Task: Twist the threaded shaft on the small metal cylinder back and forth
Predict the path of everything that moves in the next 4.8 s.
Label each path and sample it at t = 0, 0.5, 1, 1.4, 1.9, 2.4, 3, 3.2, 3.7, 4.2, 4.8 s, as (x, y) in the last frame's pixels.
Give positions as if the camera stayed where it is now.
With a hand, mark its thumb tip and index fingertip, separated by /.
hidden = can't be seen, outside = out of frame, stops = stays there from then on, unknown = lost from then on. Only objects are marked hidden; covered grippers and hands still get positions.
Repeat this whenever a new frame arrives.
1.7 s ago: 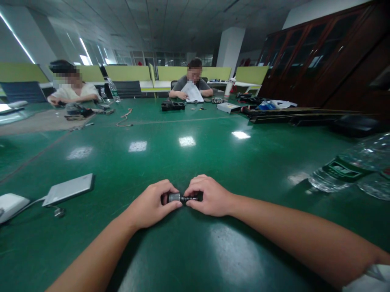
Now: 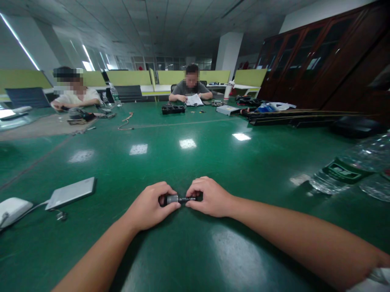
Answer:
small metal cylinder with shaft: (174, 199) (172, 199) (171, 199) (169, 198) (165, 195) (166, 196) (174, 201) stops
left hand: (179, 204)/(177, 200) (177, 204)/(174, 199) (176, 203)/(173, 200) (175, 203)/(172, 199) (170, 199)/(166, 196) (172, 201)/(169, 196) (179, 208)/(178, 201) stops
right hand: (187, 205)/(188, 200) (189, 203)/(189, 200) (190, 203)/(190, 200) (190, 202)/(190, 199) (192, 198)/(192, 197) (188, 198)/(187, 195) (186, 206)/(182, 201) stops

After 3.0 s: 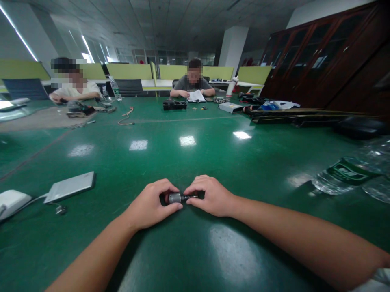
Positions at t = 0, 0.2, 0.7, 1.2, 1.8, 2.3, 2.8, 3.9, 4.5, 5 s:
right hand: (187, 203)/(184, 198) (188, 204)/(183, 199) (188, 205)/(184, 201) (190, 204)/(186, 202) (189, 204)/(189, 202) (191, 201)/(190, 199) (192, 200)/(191, 198) (194, 197)/(193, 195) (194, 195)/(193, 193) (190, 200)/(184, 192)

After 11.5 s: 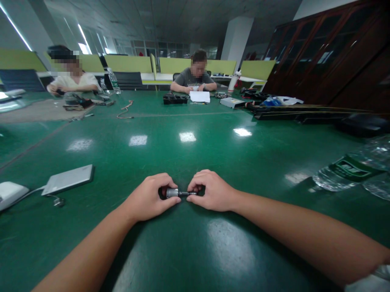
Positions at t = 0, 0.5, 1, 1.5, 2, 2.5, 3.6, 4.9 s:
right hand: (189, 199)/(190, 195) (190, 197)/(191, 195) (190, 197)/(191, 194) (193, 193)/(194, 191) (190, 194)/(190, 191) (187, 198)/(181, 190) (186, 202)/(183, 197) (188, 200)/(188, 197)

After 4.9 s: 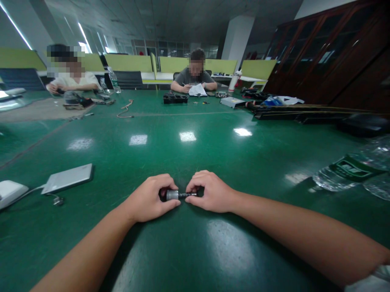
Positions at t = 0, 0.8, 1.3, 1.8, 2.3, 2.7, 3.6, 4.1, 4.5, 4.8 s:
left hand: (178, 202)/(176, 195) (176, 200)/(173, 193) (175, 199)/(172, 193) (174, 198)/(172, 192) (174, 197)/(172, 190) (173, 196)/(170, 191) (180, 199)/(182, 192) stops
right hand: (188, 200)/(188, 197) (189, 199)/(190, 196) (189, 198)/(190, 195) (190, 198)/(190, 195) (190, 196)/(191, 193) (195, 193)/(196, 193) (189, 197)/(183, 191) (188, 198)/(183, 193) (186, 200)/(182, 194) (186, 201)/(182, 195)

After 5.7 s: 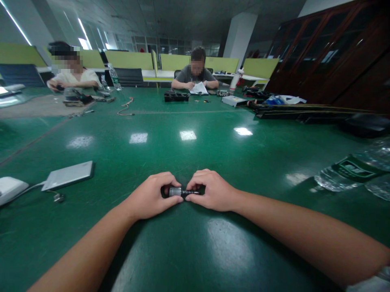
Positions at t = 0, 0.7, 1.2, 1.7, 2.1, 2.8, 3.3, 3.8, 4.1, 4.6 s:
left hand: (181, 199)/(180, 191) (178, 197)/(176, 191) (176, 196)/(174, 190) (176, 196)/(173, 190) (175, 194)/(172, 189) (179, 199)/(177, 191) stops
right hand: (188, 198)/(188, 194) (189, 197)/(190, 194) (190, 196)/(191, 193) (192, 193)/(193, 192) (196, 190)/(196, 189) (189, 195)/(184, 187) (187, 200)/(182, 194) (188, 199)/(184, 196) (188, 199)/(186, 197) (189, 199)/(188, 197)

